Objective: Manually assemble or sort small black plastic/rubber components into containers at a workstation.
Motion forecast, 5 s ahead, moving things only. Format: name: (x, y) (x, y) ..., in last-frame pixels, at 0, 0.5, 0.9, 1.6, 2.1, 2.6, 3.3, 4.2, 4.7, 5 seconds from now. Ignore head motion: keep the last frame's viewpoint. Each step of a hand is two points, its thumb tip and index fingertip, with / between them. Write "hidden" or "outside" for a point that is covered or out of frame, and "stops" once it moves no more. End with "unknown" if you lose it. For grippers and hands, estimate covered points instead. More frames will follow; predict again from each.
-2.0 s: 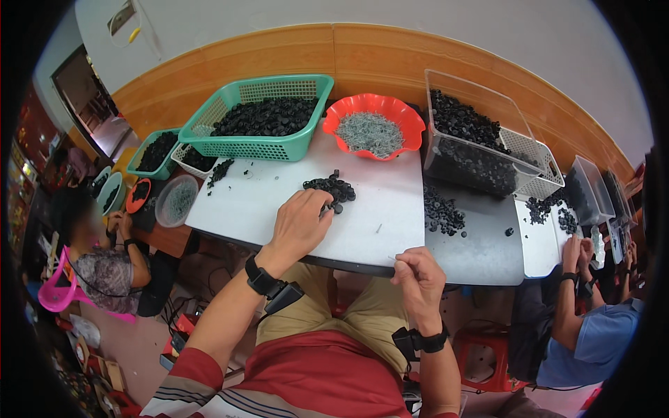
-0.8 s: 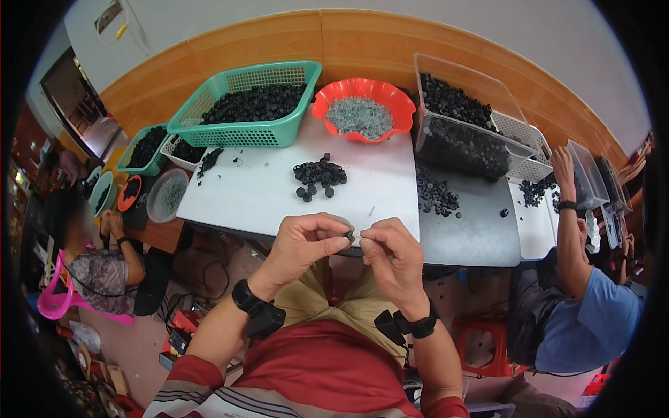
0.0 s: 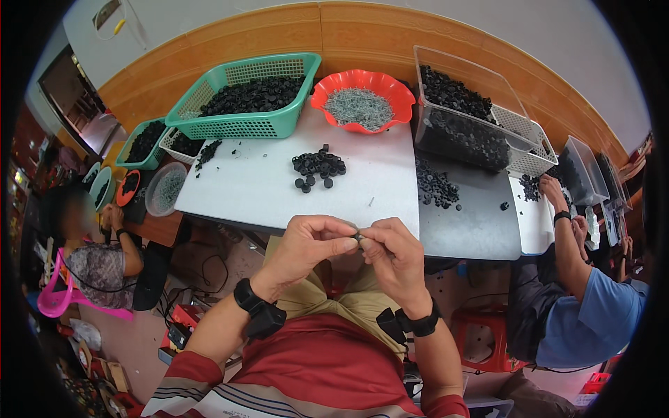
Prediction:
thin metal spring pin: hidden hidden hidden hidden hidden hidden hidden (392, 230) (384, 229) (371, 228)
small black plastic insert: (358, 237) (364, 251) (371, 251) (367, 254) (364, 246) (367, 236) (373, 233) (399, 234) (390, 232) (377, 230)
round black plastic cap: (328, 183) (328, 183) (328, 183) (328, 183) (328, 183) (328, 183) (328, 183) (340, 199) (347, 210) (346, 216)
left hand: (348, 244)/(352, 234) (353, 254)/(357, 247) (359, 250)/(364, 247) (357, 257)/(360, 248) (355, 248)/(361, 237) (354, 233)/(362, 225) (358, 232)/(364, 223) (331, 199)/(334, 190) (341, 217)/(346, 207) (335, 220)/(344, 208)
right hand: (365, 241)/(362, 236) (367, 259)/(367, 241) (372, 259)/(374, 241) (370, 262)/(366, 242) (363, 260)/(368, 245) (366, 246)/(373, 232) (369, 238)/(379, 225) (394, 239)/(401, 228) (386, 238)/(394, 225) (373, 236)/(381, 223)

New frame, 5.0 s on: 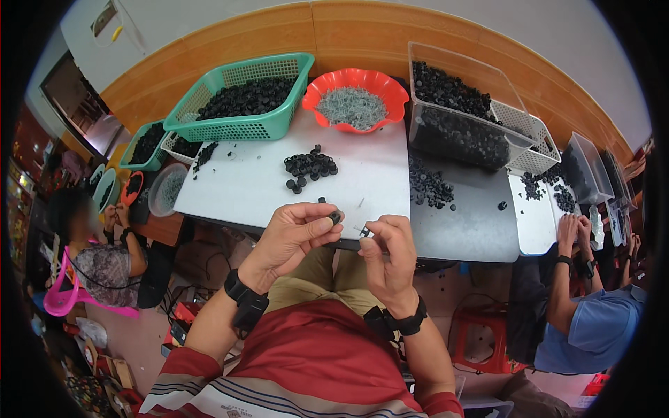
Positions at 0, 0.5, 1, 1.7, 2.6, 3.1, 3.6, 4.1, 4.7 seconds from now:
small black plastic insert: (365, 232) (355, 232) (349, 231) (347, 233) hidden hidden hidden hidden hidden
round black plastic cap: (334, 217) (335, 223) (335, 225) (340, 231) (353, 237) (357, 242) (365, 251) stops
left hand: (324, 221)/(333, 209) (323, 224)/(335, 214) (322, 223)/(334, 217) (325, 228)/(337, 224) (340, 237)/(350, 230) (345, 243)/(354, 234) (353, 250)/(363, 242) (354, 255)/(363, 245) (353, 257)/(362, 245)
right hand: (361, 238)/(369, 224) (354, 237)/(360, 223) (349, 236)/(355, 223) (346, 239)/(351, 226) (359, 244)/(361, 231) (366, 247)/(365, 237) (367, 254)/(372, 248) stops

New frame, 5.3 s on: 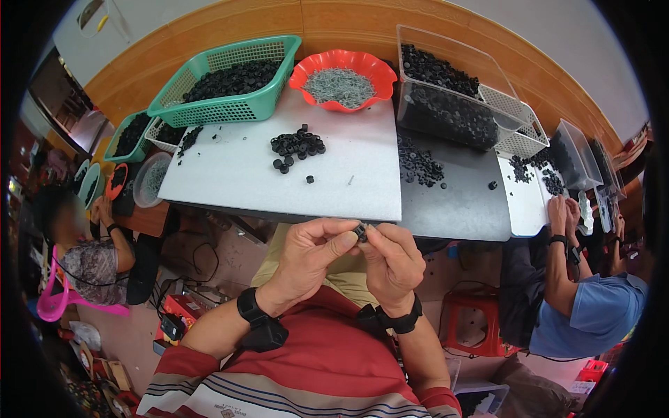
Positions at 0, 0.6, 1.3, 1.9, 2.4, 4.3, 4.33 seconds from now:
round black plastic cap: (361, 232) (368, 230) (367, 230) (373, 242) (380, 247) (348, 253) (348, 253)
left hand: (348, 238)/(356, 224) (353, 231)/(365, 224) (353, 231)/(364, 226) (361, 242)/(369, 237) (370, 247)/(380, 241) (336, 247)/(343, 241) (335, 247)/(342, 241)
right hand: (362, 238)/(368, 226) (368, 238)/(377, 225) (371, 237)/(376, 223) (388, 250)/(382, 238) (382, 251)/(387, 247) (341, 259)/(344, 243) (341, 258)/(344, 243)

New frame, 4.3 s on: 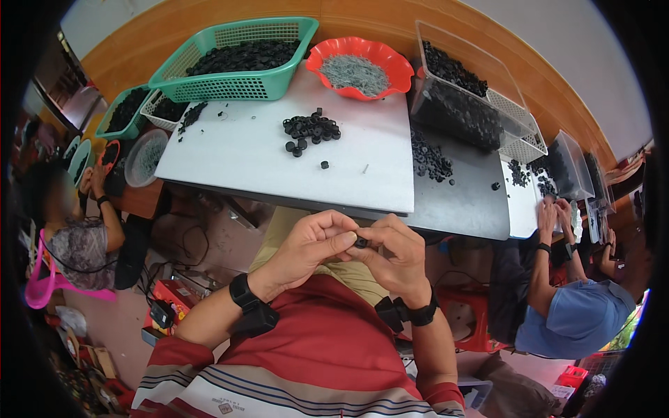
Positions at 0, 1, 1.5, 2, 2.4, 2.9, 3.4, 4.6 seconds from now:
round black plastic cap: (361, 242) (310, 228) hidden hidden hidden hidden hidden hidden
small black plastic insert: (324, 164) (324, 164) (324, 164) (324, 164) (324, 164) (326, 167) (333, 172) (359, 194)
left hand: (348, 235)/(354, 229) (299, 227)/(305, 217) (283, 219)/(286, 213) (272, 208)/(270, 202) (300, 200)/(296, 191) (320, 175)/(324, 165) (328, 176)/(333, 169) (357, 203)/(350, 191)
right hand: (353, 248)/(358, 232) (307, 237)/(302, 216) (287, 58)/(287, 33) (359, 127)/(360, 115) (378, 180)/(374, 169) (376, 180)/(374, 176) (377, 177)/(372, 171) (365, 199)/(363, 194)

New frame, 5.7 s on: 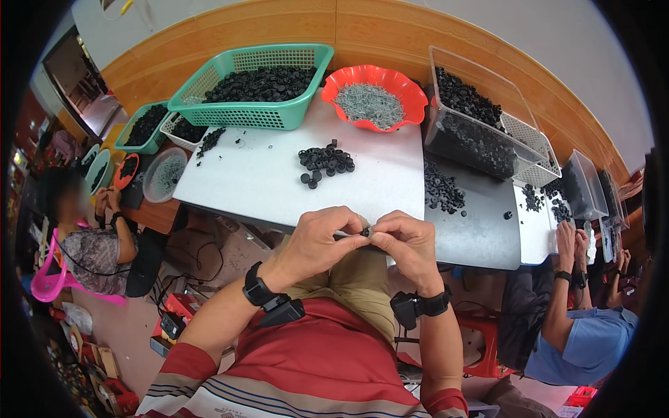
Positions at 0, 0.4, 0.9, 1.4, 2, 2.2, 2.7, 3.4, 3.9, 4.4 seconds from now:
small black plastic insert: (366, 232) (363, 231) (370, 232) (374, 223) (374, 220) (376, 222) (389, 218) stops
round black plastic cap: (313, 184) (313, 184) (313, 184) (313, 184) (313, 184) (313, 184) (310, 184) (326, 202) (330, 207) (333, 212)
left hand: (365, 240)/(356, 229) (362, 236)/(354, 229) (367, 231)/(365, 219) (367, 225)/(373, 213) (363, 220)/(368, 215) (366, 222)/(370, 214) (308, 193)/(306, 186) (326, 208)/(326, 198) (328, 214)/(334, 205) (331, 220)/(336, 210)
right hand: (372, 236)/(372, 231) (371, 236)/(366, 224) (366, 240)/(367, 219) (371, 234)/(377, 219) (370, 230)/(377, 215) (372, 229)/(379, 214) (383, 227)/(390, 212) stops

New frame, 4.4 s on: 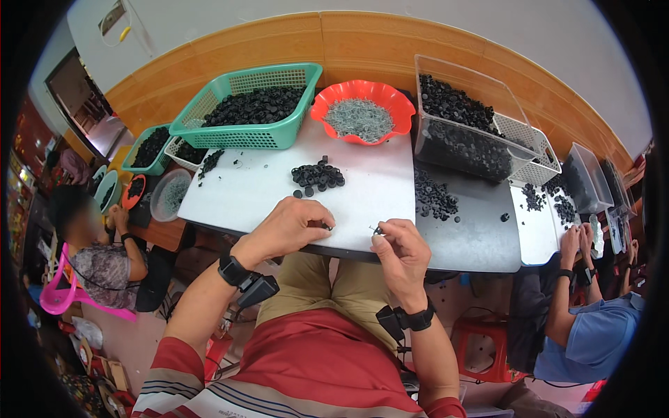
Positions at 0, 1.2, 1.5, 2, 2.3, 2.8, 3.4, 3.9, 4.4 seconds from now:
small black plastic insert: (377, 230) (377, 231) (375, 231) (373, 231) (370, 232) (359, 234) (362, 237) (364, 239) hidden
round black plastic cap: (326, 226) (351, 227) (348, 228) (349, 228) (346, 227) (352, 230) (358, 235) (359, 237) (362, 240)
left hand: (325, 233)/(330, 223) (345, 231)/(349, 221) (340, 229)/(346, 220) (337, 230)/(346, 220) (333, 225)/(344, 217) (336, 229)/(348, 220) (344, 235)/(353, 223) (346, 238)/(353, 229) (348, 241)/(357, 231)
right hand: (376, 240)/(378, 227) (373, 238)/(377, 224) (372, 239)/(376, 224) (370, 240)/(374, 226) (367, 241)/(371, 226) (361, 241)/(364, 228) (362, 242)/(363, 227) stops

